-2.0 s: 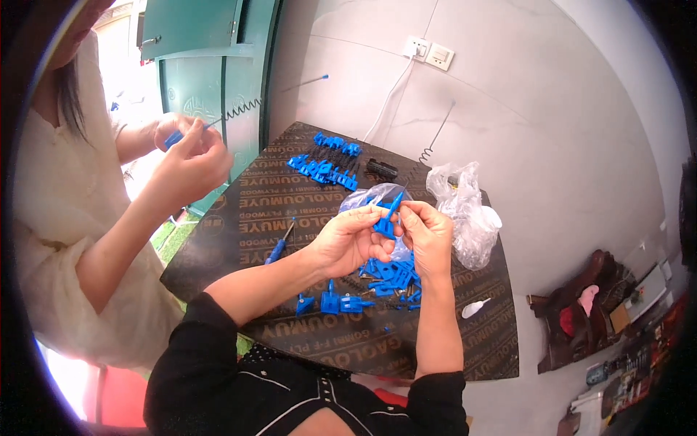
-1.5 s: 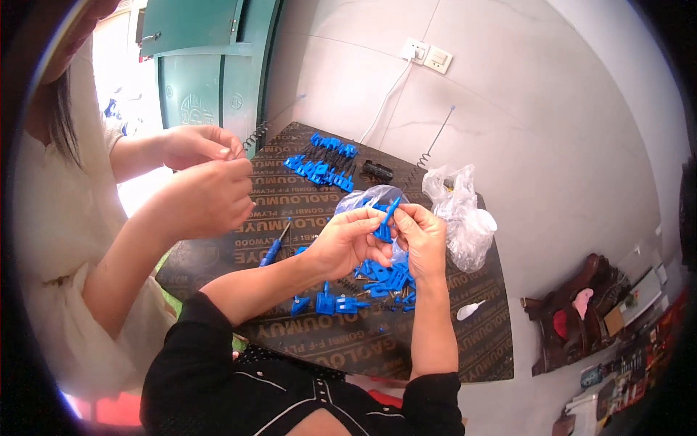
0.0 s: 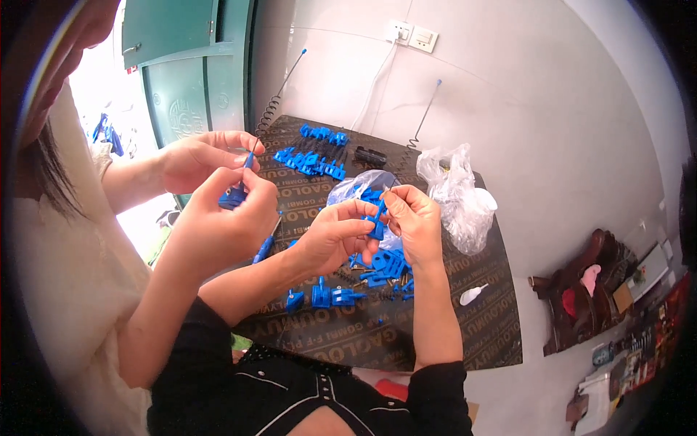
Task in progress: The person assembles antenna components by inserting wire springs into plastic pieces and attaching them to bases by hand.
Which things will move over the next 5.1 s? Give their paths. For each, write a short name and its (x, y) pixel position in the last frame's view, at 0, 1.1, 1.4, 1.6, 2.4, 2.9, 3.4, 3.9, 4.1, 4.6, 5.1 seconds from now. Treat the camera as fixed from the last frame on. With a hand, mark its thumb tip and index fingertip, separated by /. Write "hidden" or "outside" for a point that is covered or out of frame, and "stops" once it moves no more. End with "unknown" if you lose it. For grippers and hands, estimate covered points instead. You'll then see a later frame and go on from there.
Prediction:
blue plastic antenna base with stem: (377, 226) (368, 228) (369, 228) (368, 227) (370, 209) (367, 210) stops
black wire spring antenna with blue tip: (414, 143) (405, 142) (405, 141) (405, 141) (406, 142) (400, 144) (394, 147) (398, 147) (398, 148) (410, 151) (405, 149)
left hand: (368, 220)/(378, 216) (358, 208)/(381, 227) (358, 213)/(381, 231) (356, 214)/(379, 230) (365, 214)/(367, 218) (365, 214)/(362, 221) (362, 210)/(361, 220) (363, 213)/(358, 220) stops
right hand: (389, 194)/(385, 197) (382, 208)/(375, 207) unknown

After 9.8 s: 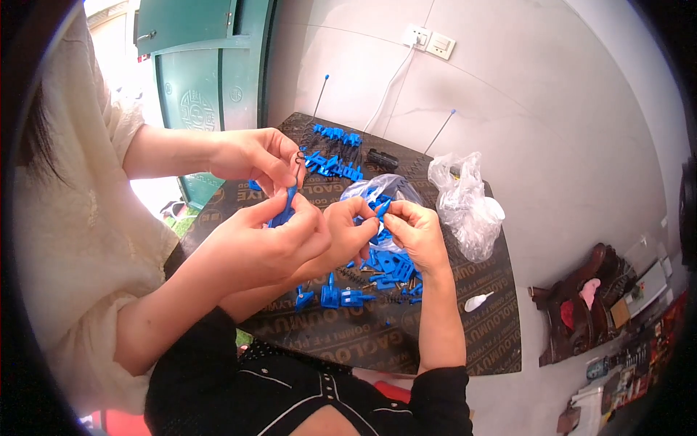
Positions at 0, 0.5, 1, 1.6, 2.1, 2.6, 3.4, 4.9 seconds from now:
blue plastic antenna base with stem: (380, 214) (380, 212) (384, 214) (384, 217) (385, 216) (387, 219) (390, 223) (396, 249)
black wire spring antenna with blue tip: (423, 156) (423, 156) (433, 160) (433, 164) (434, 164) (434, 167) (434, 170) (449, 204)
left hand: (378, 222)/(372, 225) (379, 222)/(374, 226) (382, 225)/(375, 228) (383, 226)/(379, 226) (381, 225)/(379, 228) (380, 226)/(385, 224) (386, 225)/(387, 232) (387, 258)/(392, 257)
right hand: (386, 217)/(382, 214) (386, 217)/(381, 215) (385, 215)/(387, 223) (390, 209)/(386, 216) (394, 203)/(389, 209) (398, 203)/(391, 211) (394, 207)/(397, 222) (412, 230)/(405, 236)

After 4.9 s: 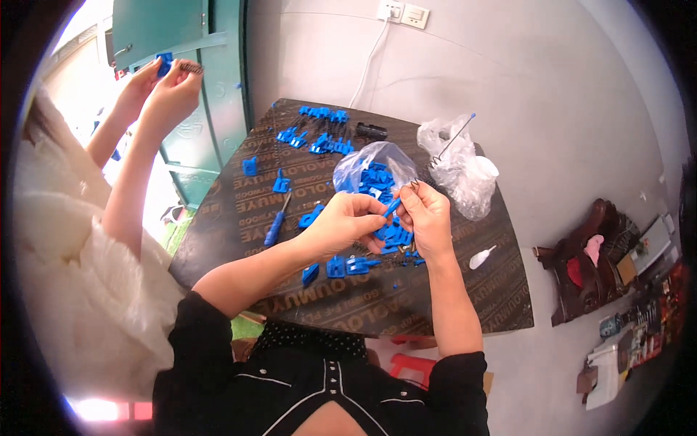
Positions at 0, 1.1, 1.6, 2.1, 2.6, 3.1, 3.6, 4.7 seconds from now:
blue plastic antenna base with stem: (391, 210) (407, 183) (398, 181) (399, 180) (395, 183) (394, 184) (395, 186) (392, 190)
black wire spring antenna with blue tip: (437, 160) (440, 147) (431, 143) stops
left hand: (383, 220)/(388, 220) (395, 182)/(396, 195) stops
right hand: (404, 189)/(398, 197) (410, 169)/(406, 176) (408, 165)/(403, 172) (408, 164)/(406, 169) (406, 167)/(404, 172) (404, 167)/(403, 173) stops

